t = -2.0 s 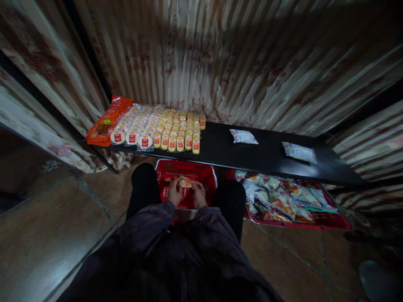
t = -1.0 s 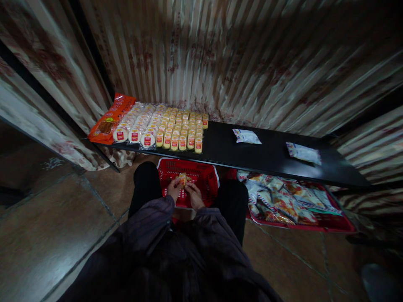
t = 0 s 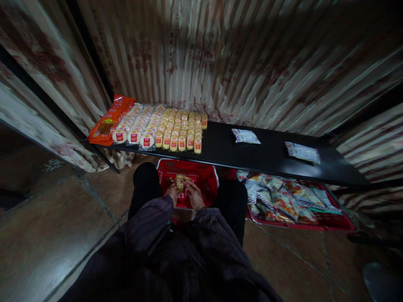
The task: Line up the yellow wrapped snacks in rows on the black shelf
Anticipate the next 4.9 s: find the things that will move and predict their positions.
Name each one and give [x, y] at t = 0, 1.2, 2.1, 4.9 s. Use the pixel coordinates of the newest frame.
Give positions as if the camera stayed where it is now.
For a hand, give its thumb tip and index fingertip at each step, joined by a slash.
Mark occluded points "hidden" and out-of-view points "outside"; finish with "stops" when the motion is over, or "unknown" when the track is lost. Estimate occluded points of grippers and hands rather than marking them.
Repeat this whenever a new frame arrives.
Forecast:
yellow wrapped snack with red label: [180, 181] [187, 180] [196, 175] hidden
left hand: [179, 186]/[179, 182] [183, 187]/[184, 181] [190, 183]/[194, 177] unknown
right hand: [187, 185]/[186, 182] [189, 184]/[189, 180] [197, 181]/[198, 177] unknown

